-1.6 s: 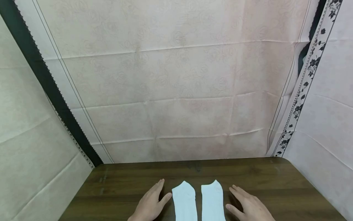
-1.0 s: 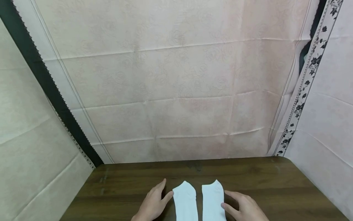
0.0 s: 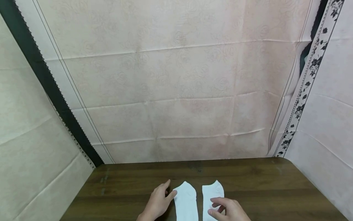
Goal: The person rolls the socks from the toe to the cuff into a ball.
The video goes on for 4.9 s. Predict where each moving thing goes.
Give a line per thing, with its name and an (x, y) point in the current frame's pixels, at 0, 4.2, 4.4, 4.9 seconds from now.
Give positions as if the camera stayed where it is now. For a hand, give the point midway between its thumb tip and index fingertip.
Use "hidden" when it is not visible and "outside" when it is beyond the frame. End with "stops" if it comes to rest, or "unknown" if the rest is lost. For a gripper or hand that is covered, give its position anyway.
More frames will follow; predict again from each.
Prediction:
left hand: (173, 185) (178, 189) (179, 188) (182, 185)
right hand: (208, 207) outside outside outside

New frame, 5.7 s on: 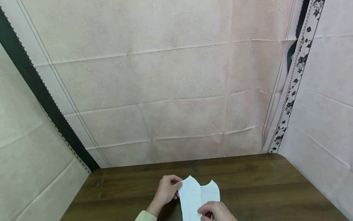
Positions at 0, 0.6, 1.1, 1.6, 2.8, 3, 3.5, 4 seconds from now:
white sock: (191, 200) (198, 198) (205, 198) (208, 199) (210, 201) stops
left hand: (182, 183) (187, 182) (195, 182) (198, 182) (200, 182) stops
right hand: (199, 216) (206, 213) (214, 215) (217, 215) (219, 216) (219, 217) stops

